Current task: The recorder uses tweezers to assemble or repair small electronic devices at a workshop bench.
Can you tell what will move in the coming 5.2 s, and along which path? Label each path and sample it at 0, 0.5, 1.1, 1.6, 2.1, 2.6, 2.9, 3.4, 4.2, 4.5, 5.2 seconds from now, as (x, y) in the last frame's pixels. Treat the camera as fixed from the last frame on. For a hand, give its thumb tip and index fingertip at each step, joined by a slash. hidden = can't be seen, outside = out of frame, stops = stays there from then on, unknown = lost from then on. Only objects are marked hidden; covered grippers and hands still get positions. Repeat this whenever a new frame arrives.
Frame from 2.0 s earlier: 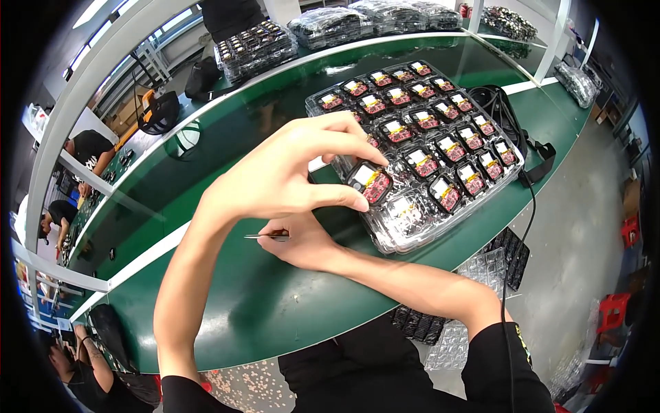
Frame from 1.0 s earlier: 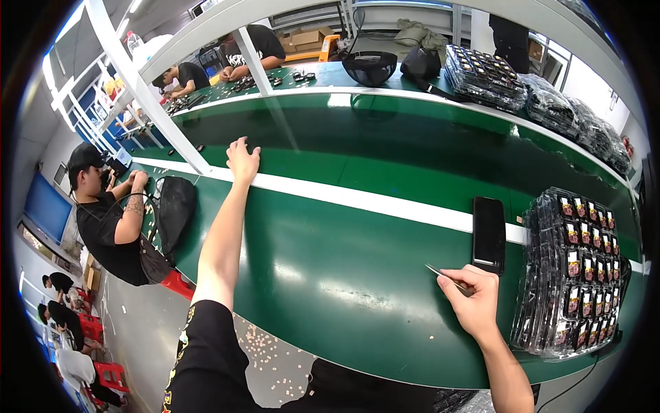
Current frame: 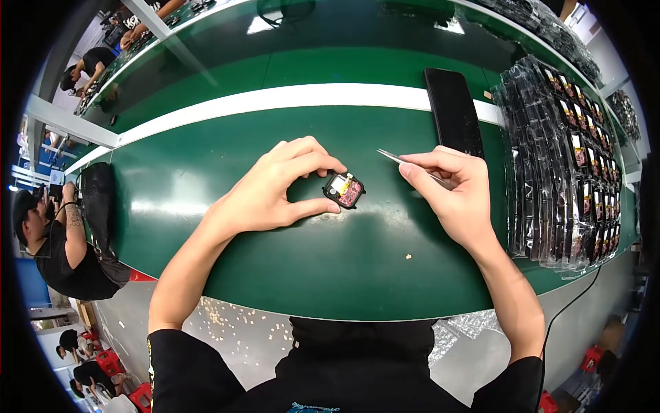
metal tweezers: (415, 168) (399, 197) (393, 205) (381, 202) (391, 206) (391, 211) (392, 214) (395, 187) (400, 189) (400, 189) (402, 184)
open black smartwatch case: (344, 190) (348, 202) (345, 206) (346, 204) (339, 208) (342, 212) (341, 212) (346, 198) (348, 203) (350, 206) (354, 208)
left hand: (333, 215)/(345, 171) (334, 230)/(349, 186) (331, 237)/(342, 182) (334, 235)/(338, 182) (327, 242)/(335, 185) (332, 241)/(337, 193) (331, 240)/(335, 195) (331, 218)/(345, 176) (329, 216)/(335, 198) (328, 218)/(334, 202) (334, 225)/(360, 177)
right hand: (406, 170)/(403, 161) (392, 199)/(388, 190) (388, 205)/(381, 196) (388, 207)/(379, 189) (387, 209)/(378, 197) (388, 211)/(378, 202) (390, 211)/(378, 203) (393, 196)/(389, 178) (395, 196)/(392, 178) (395, 195)/(392, 178) (399, 190)/(391, 175)

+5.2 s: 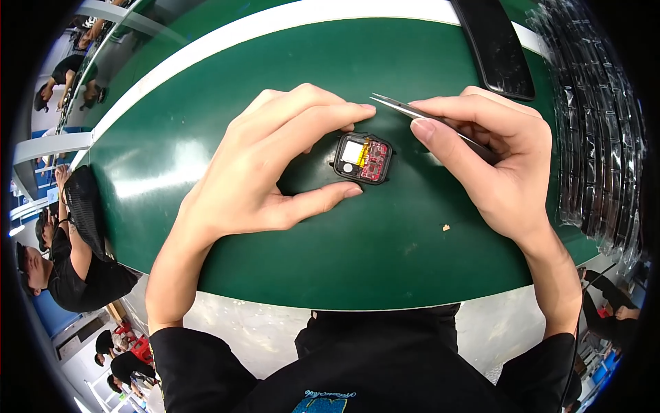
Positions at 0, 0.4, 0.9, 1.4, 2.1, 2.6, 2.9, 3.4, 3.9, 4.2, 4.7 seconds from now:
metal tweezers: (431, 122) (423, 146) (427, 134) (417, 138) (424, 142) (455, 81) (456, 77) (470, 309) (622, 302) hidden hidden
open black smartwatch case: (363, 159) (364, 152) (382, 171) (387, 175) (387, 176) (362, 167) (606, 130) (642, 242) stops
stack of plastic trays filled with watch cases: (598, 132) (598, 132) (598, 132) (598, 132) (598, 132) (598, 132) (598, 132) (598, 132) (598, 132) (599, 115) (600, 117)
left hand: (338, 184)/(367, 114) (343, 178)/(367, 120) (362, 206)/(387, 147) (369, 212)/(398, 151) (369, 203)/(388, 155) (343, 185)/(352, 139) (548, 168)/(555, 37) (620, 234)/(640, 229) (608, 147)/(563, 47) (568, 100)/(545, 57) (571, 81)/(562, 63)
right hand: (427, 130)/(414, 109) (421, 153)/(408, 139) (394, 188)/(409, 146) (395, 183)/(411, 154) (396, 170)/(417, 155) (432, 88)/(447, 102) (437, 80)/(450, 95) (455, 328)/(451, 317) (627, 280)/(620, 287) (636, 157)/(635, 160) (630, 158)/(633, 158)

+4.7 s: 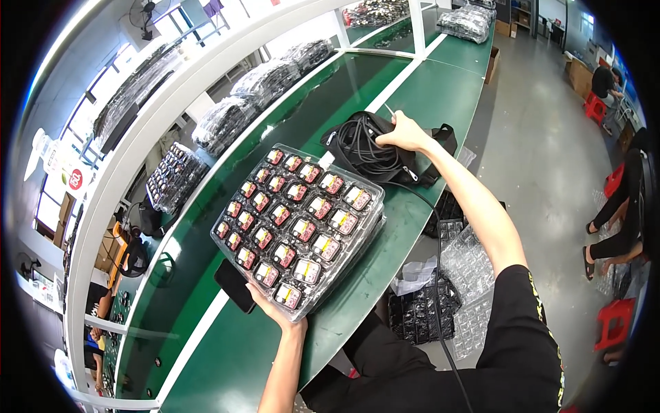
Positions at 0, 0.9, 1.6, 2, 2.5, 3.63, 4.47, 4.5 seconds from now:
metal tweezers: (393, 114) (490, 166) hidden hidden hidden hidden hidden hidden
open black smartwatch case: (266, 274) (265, 271) (267, 263) (270, 253) (290, 232) hidden hidden hidden
open black smartwatch case: (288, 296) (286, 294) (285, 287) (286, 275) (309, 253) hidden hidden hidden
stack of plastic trays filled with watch cases: (297, 229) (301, 224) (305, 216) (306, 212) (312, 205) (351, 162) (339, 188) (339, 188)
black mesh waist bag with coiled cable: (371, 148) (441, 192) (466, 239) (438, 355) (381, 406) (353, 404) (286, 373) (270, 372)
left hand: (244, 286)/(254, 259) (247, 272)/(254, 246) (251, 262)/(258, 237) (257, 248)/(259, 228) (277, 229)/(273, 216) (355, 166)/(334, 159) (302, 298)/(301, 271) (300, 302)/(299, 276)
right hand: (378, 144)/(393, 124) (466, 183)/(478, 175) (509, 233)/(496, 229) (477, 303)/(464, 289) (467, 368)/(465, 350) (451, 348)/(458, 334) (373, 364)/(382, 351) (365, 361)/(374, 348)

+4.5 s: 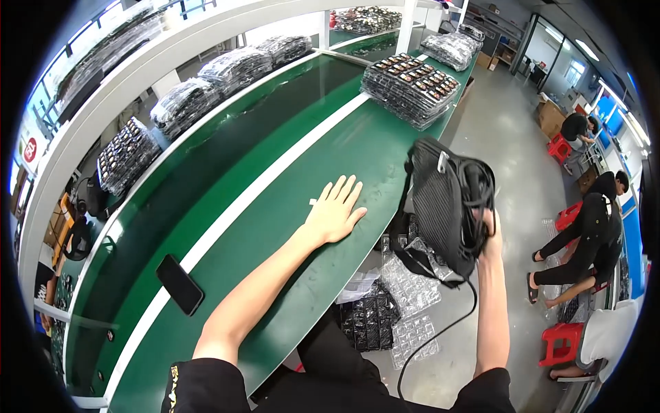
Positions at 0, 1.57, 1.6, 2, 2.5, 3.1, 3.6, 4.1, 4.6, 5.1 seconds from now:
metal tweezers: hidden (433, 322) (427, 326) (394, 330) (388, 326) hidden hidden (386, 282) (384, 293) (382, 303)
black mesh waist bag with coiled cable: (450, 206) (342, 158) stops
empty clear plastic tray: (411, 279) (411, 279) (411, 279) (411, 279) (411, 279) (411, 279) (401, 291) (403, 269) (422, 278) (422, 278)
left hand: (364, 209)/(358, 182) (350, 234)/(339, 212) (345, 242)/(340, 227) (105, 318)/(102, 312) (101, 317)/(94, 306) (96, 325)/(87, 319) (98, 321)/(92, 319) (98, 317)/(95, 315) (105, 317)/(103, 320) (104, 318)/(97, 314)
right hand: (480, 210)/(477, 200) (420, 320)/(418, 322) (417, 323)/(415, 327) (381, 331)/(387, 338) (383, 327)/(389, 330) (383, 296)/(383, 297) (365, 298)/(372, 296) (386, 285)/(390, 282) (381, 302)/(383, 302) (379, 309)/(381, 310)

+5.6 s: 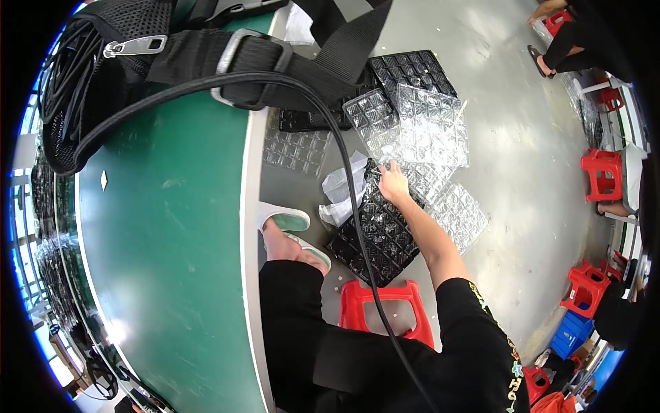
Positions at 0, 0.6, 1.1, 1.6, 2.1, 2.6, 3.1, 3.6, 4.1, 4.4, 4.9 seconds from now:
metal tweezers: (379, 171) hidden hidden hidden hidden hidden (57, 279) (191, 384) (486, 257) outside outside
open black smartwatch case: (159, 388) (159, 388) (159, 388) (159, 388) (159, 388) (158, 367) (210, 398) (197, 391) (201, 391) (212, 394) (233, 397)
empty clear plastic tray: (372, 120) (370, 125) (369, 130) (434, 178) hidden (176, 314) (148, 364) stops
left hand: outside/(147, 409) outside/(154, 412) (163, 412)/(152, 410) (164, 410)/(150, 405) (154, 398)/(135, 393) (161, 408)/(145, 403) outside outside outside outside outside
right hand: (381, 179)/(380, 171) (370, 161)/(379, 149) (353, 176)/(358, 161) (511, 193)/(510, 174) unknown

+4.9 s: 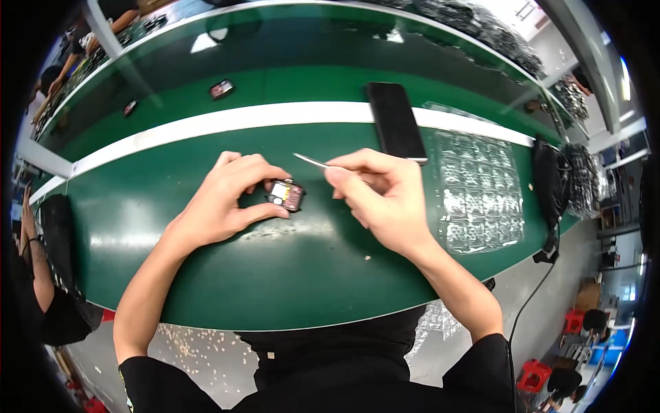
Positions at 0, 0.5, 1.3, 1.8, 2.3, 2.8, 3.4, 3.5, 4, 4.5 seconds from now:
metal tweezers: (322, 165) (324, 196) (319, 195) (316, 193) (325, 195) (325, 199) (325, 200) (326, 201) (324, 200) (324, 184)
left hand: (282, 220)/(285, 181) (279, 225)/(284, 180) (274, 221)/(280, 177) (270, 223)/(278, 179) (267, 232)/(276, 179) (270, 233)/(279, 185) (276, 232)/(277, 188) stops
right hand: (331, 173)/(324, 172) (324, 200)/(319, 193) (325, 198)/(312, 182) (324, 199)/(312, 182) (324, 199)/(315, 189) (325, 204)/(313, 193) (323, 204)/(312, 193) (323, 204)/(312, 193) (323, 203)/(313, 195) (326, 190)/(321, 181)

